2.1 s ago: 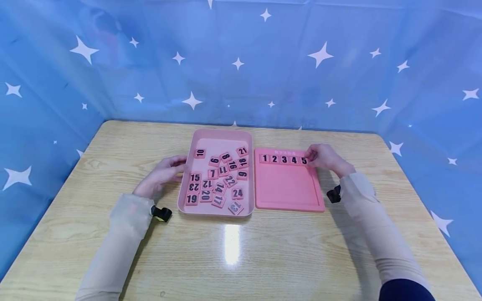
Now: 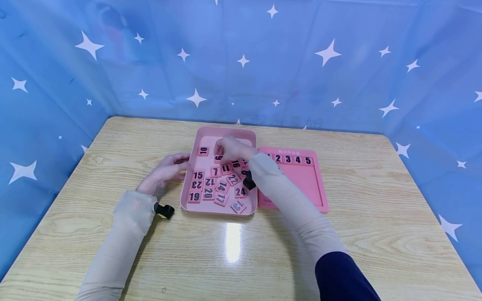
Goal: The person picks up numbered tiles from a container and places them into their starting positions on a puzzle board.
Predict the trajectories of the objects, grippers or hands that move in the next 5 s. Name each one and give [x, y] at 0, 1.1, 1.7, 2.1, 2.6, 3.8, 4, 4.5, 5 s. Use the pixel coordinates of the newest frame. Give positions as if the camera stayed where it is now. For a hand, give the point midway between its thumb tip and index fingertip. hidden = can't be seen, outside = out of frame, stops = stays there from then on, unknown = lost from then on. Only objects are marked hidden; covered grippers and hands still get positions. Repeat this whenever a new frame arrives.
pink number 6 tile: [218, 158] [270, 154] [273, 171] [274, 172] [269, 170] hidden hidden hidden [269, 165]
right hand: [222, 159] [274, 155] [279, 174] [282, 175] [281, 176] [223, 158] [220, 162] [221, 171] [223, 173]

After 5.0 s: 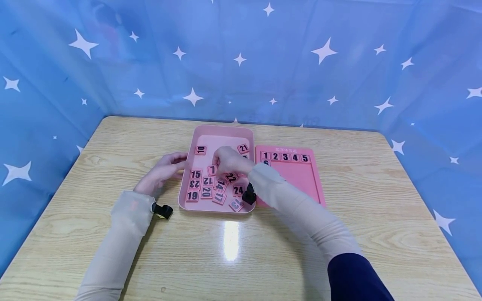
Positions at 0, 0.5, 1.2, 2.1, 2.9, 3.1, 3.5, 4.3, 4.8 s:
pink number 7 tile: [212, 170] [223, 151] [277, 160] stops
right hand: [221, 172] [231, 155] [286, 163] [286, 165] [285, 164] [267, 150] [235, 145] [235, 154] [237, 152]

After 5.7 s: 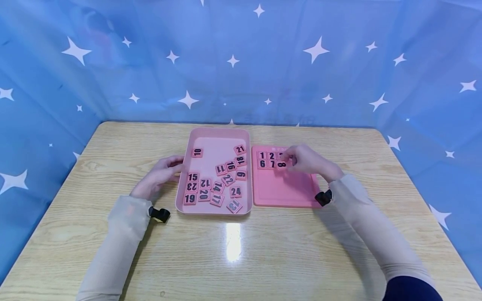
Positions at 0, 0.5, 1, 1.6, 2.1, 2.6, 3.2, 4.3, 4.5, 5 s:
pink number 8 tile: [281, 165] [285, 172] [287, 173] [285, 168] [285, 166] stops
right hand: [291, 165] [294, 172] [295, 176] [295, 172] [293, 171] [292, 165] [287, 157] [228, 166] [226, 169] [233, 160]

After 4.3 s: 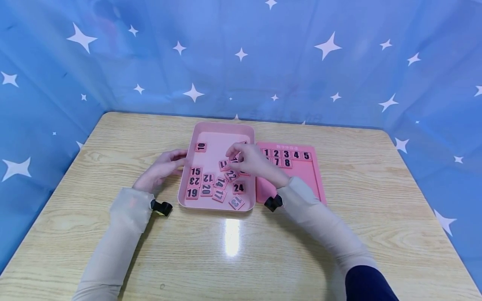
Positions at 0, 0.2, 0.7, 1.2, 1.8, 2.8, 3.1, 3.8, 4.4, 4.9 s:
pink number 9 tile: [245, 171] [245, 171] [245, 171] [245, 171] [244, 170] [254, 159] [272, 158] [296, 165] stops
right hand: [233, 163] [231, 165] [237, 156] [246, 165] [249, 170] [257, 162] [279, 160] [301, 168] [305, 169] [308, 170]

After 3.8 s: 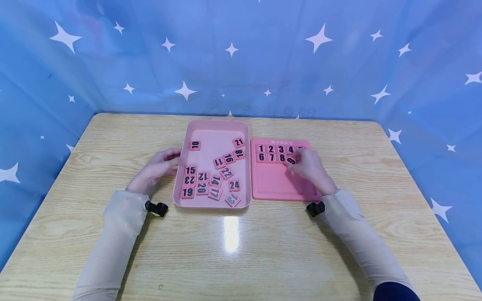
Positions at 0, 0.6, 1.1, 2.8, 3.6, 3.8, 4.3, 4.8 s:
pink number 10 tile: [195, 145] [195, 145] [195, 145] [195, 145] [197, 146] [200, 142] [230, 132] [276, 139]
right hand: [295, 163] [300, 164] [303, 165] [203, 138] [203, 149] [204, 147] [237, 134] [282, 142]

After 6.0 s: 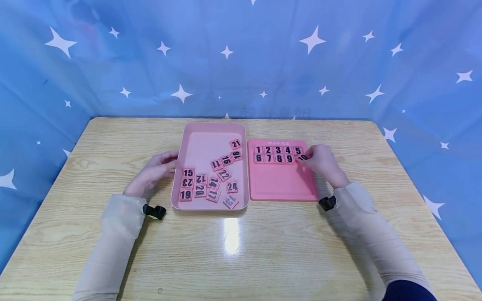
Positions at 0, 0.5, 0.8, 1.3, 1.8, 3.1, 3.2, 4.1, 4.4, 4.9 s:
pink number 11 tile: [216, 164] [216, 164] [216, 164] [216, 164] [216, 164] [217, 163] [216, 163] [218, 158] [235, 152] [263, 161]
right hand: [308, 163] [306, 165] [307, 163] [308, 159] [270, 143] [221, 163] [221, 164] [224, 161] [242, 155] [271, 164]

